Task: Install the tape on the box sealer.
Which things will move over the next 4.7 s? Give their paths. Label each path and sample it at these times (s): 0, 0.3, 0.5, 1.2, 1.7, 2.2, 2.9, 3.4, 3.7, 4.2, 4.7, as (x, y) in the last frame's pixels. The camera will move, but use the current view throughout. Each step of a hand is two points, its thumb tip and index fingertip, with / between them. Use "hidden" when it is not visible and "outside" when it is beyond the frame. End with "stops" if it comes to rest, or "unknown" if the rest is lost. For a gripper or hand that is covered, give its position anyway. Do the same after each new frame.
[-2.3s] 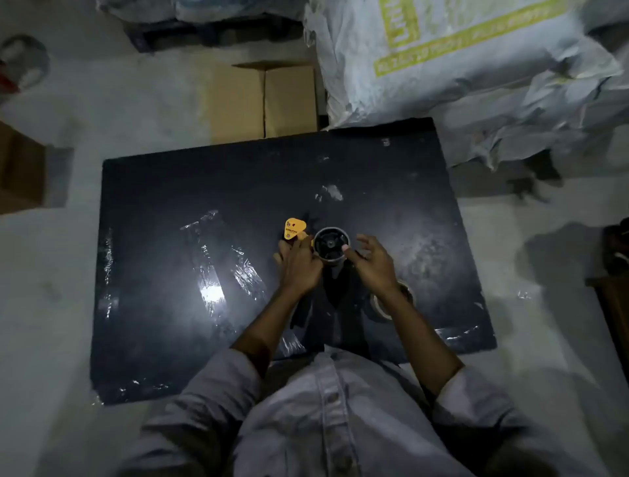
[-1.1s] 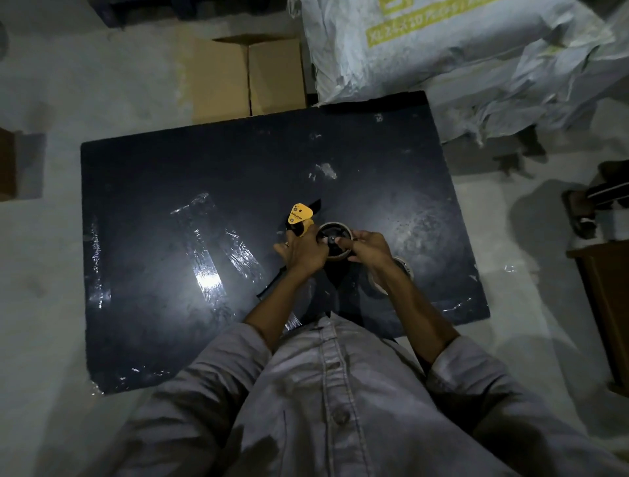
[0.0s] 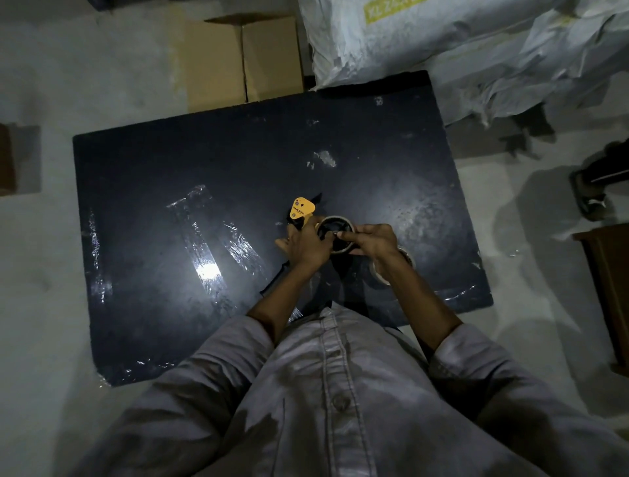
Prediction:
yellow and black tape dispenser: (310, 227) (308, 227) (308, 227) (312, 243) stops
empty tape core: (336, 235) (334, 233) (334, 234) (347, 224) (381, 204) (397, 206) stops
roll of clear tape: (393, 267) (393, 267) (393, 267) (393, 267) (393, 267) (393, 267) (391, 263) (370, 245) (358, 246) (341, 229) (335, 231)
left hand: (328, 230)/(324, 219) (328, 229)/(321, 217) (331, 228)/(320, 219) (333, 213)/(323, 213) (358, 213)/(351, 203) (339, 229)/(340, 223) (337, 243)/(340, 237) (344, 231)/(348, 241) (335, 233)/(332, 238) (321, 214)/(314, 209) (314, 225)/(310, 221)
right hand: (339, 233)/(346, 229) (339, 232)/(350, 227) (336, 232)/(351, 227) (343, 219)/(355, 204) (367, 223)/(394, 186) (384, 217)/(413, 196) (377, 284)/(401, 239) (356, 269)/(380, 216) (346, 276)/(365, 214) (338, 257)/(347, 199) (334, 257)/(336, 202)

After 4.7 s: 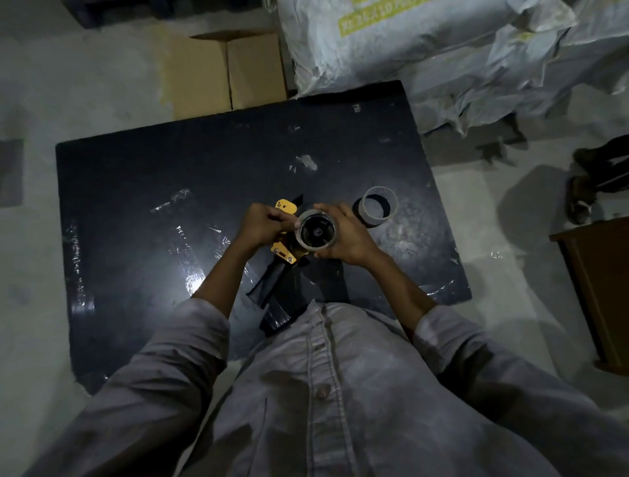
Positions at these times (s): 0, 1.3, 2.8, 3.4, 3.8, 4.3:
right hand: (317, 255)/(317, 203) (312, 257)/(324, 206) (329, 211)/(329, 215) (332, 212)/(329, 208) (333, 213)/(327, 209) (331, 208)/(328, 217)

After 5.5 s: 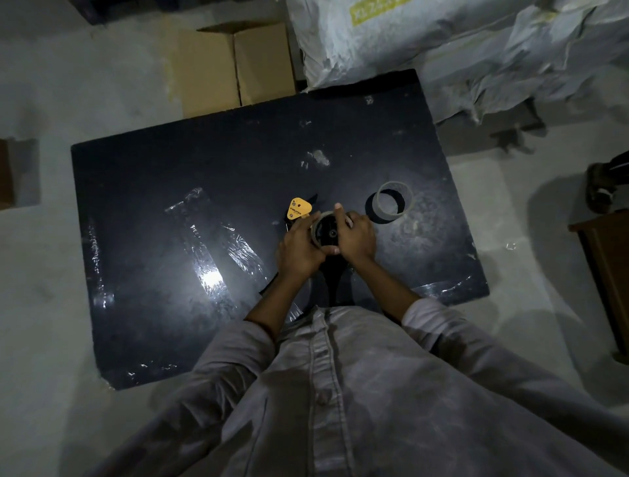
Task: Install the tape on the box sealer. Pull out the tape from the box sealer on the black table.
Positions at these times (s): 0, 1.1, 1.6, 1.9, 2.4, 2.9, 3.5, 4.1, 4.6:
yellow and black tape dispenser: (307, 230) (305, 226) (305, 241) (312, 245) stops
left hand: (342, 246)/(317, 209) (333, 234)/(317, 214) (297, 230)/(290, 246) (297, 244)/(291, 242) (296, 244)/(295, 239) (292, 250)/(289, 251) (335, 248)/(310, 240) (318, 241)/(314, 240) (312, 242)/(303, 244)
right hand: (340, 202)/(342, 221) (338, 204)/(346, 207) (337, 221)/(342, 224) (315, 261)/(331, 248) (311, 274)/(331, 254) (308, 276)/(332, 258) (347, 232)/(358, 227) (333, 238)/(344, 239) (308, 280)/(328, 296)

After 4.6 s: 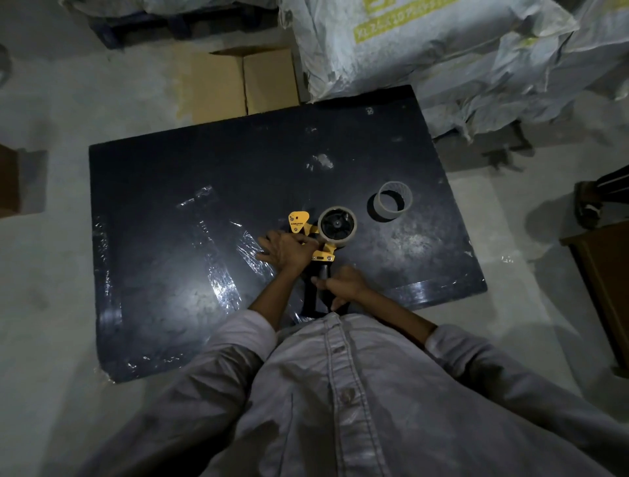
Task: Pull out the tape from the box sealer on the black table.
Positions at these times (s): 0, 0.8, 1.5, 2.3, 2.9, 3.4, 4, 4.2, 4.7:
yellow and black tape dispenser: (314, 242) (310, 243) (309, 243) (305, 243) (304, 242) (305, 240) (305, 227) stops
roll of clear tape: (337, 224) (324, 219) (325, 218) (316, 216) (315, 214) (315, 213) (319, 199) (317, 198) (323, 195)
left hand: (315, 239)/(306, 241) (305, 242)/(299, 237) (279, 250)/(272, 246) (265, 242)/(265, 238) (264, 245)/(264, 243) (265, 244)/(263, 241) (267, 243)/(266, 240) (268, 242)/(266, 240) (265, 235)/(263, 232)
right hand: (312, 275)/(331, 290) (318, 272)/(336, 288) (320, 270)/(339, 285) (324, 270)/(339, 261) (298, 260)/(327, 234) (294, 257)/(325, 236) (310, 236)/(358, 212) (288, 248)/(311, 195) (294, 245)/(275, 192)

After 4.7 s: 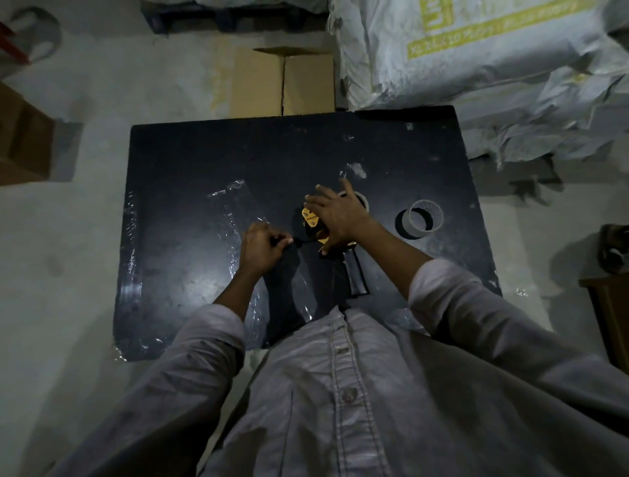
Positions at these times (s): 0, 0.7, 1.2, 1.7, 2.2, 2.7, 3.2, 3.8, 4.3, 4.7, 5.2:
yellow and black tape dispenser: (327, 234) (330, 238) (335, 236) (335, 237) (348, 244) (374, 194) (365, 129) (351, 197) (353, 203) (362, 220) (378, 246)
roll of clear tape: (354, 205) (352, 208) (348, 212) (348, 216) (351, 213) (380, 163) (372, 92) (347, 174) (347, 179) (358, 196) (376, 220)
left hand: (290, 236)/(288, 233) (292, 239)/(288, 233) (265, 236)/(272, 224) (291, 244)/(297, 237) (296, 233)/(308, 238) (296, 244)/(287, 228) (301, 246)/(279, 215) (317, 248)/(288, 214) (331, 248)/(304, 213) (333, 253)/(307, 216) (335, 265)/(310, 226)
right hand: (319, 251)/(307, 196) (314, 239)/(308, 207) (355, 231)/(372, 234) (346, 229)/(336, 261) (356, 255)/(365, 272) (387, 193)/(377, 236) (373, 130)/(370, 169) (359, 207)/(363, 224) (358, 211)/(364, 221) (368, 231)/(376, 237) (384, 258)/(390, 265)

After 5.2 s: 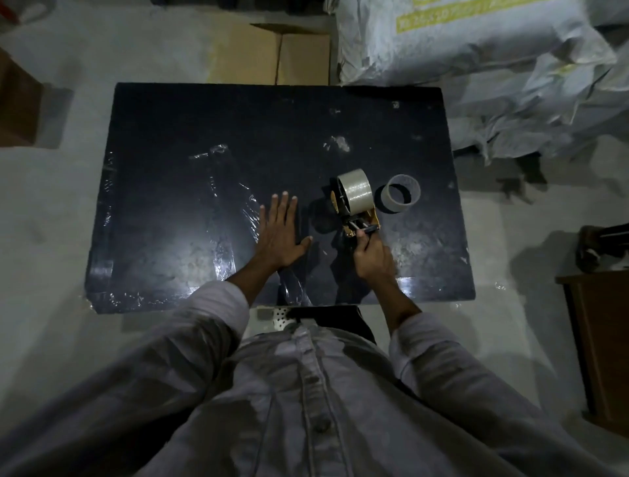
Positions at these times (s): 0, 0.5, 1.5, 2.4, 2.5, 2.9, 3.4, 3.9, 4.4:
yellow and black tape dispenser: (356, 218) (370, 258) (370, 249) (374, 251) (374, 253) (373, 256) (367, 239) (357, 228) (357, 229)
roll of clear tape: (355, 192) (373, 233) (381, 222) (384, 224) (383, 226) (384, 232) (369, 214) (355, 204) (355, 206)
left hand: (312, 234)/(290, 194) (332, 243)/(320, 204) (338, 222)/(351, 235) (344, 222)/(335, 212) (350, 221)/(341, 215) (335, 208)/(331, 209) (325, 173)/(311, 150) (328, 165)/(319, 141) (318, 199)/(339, 165)
right hand: (360, 228)/(367, 237) (376, 269)/(377, 281) (381, 261)/(373, 277) (391, 260)/(386, 276) (392, 262)/(387, 276) (395, 266)/(391, 283) (383, 244)/(383, 265) (367, 232)/(369, 254) (367, 239)/(370, 250)

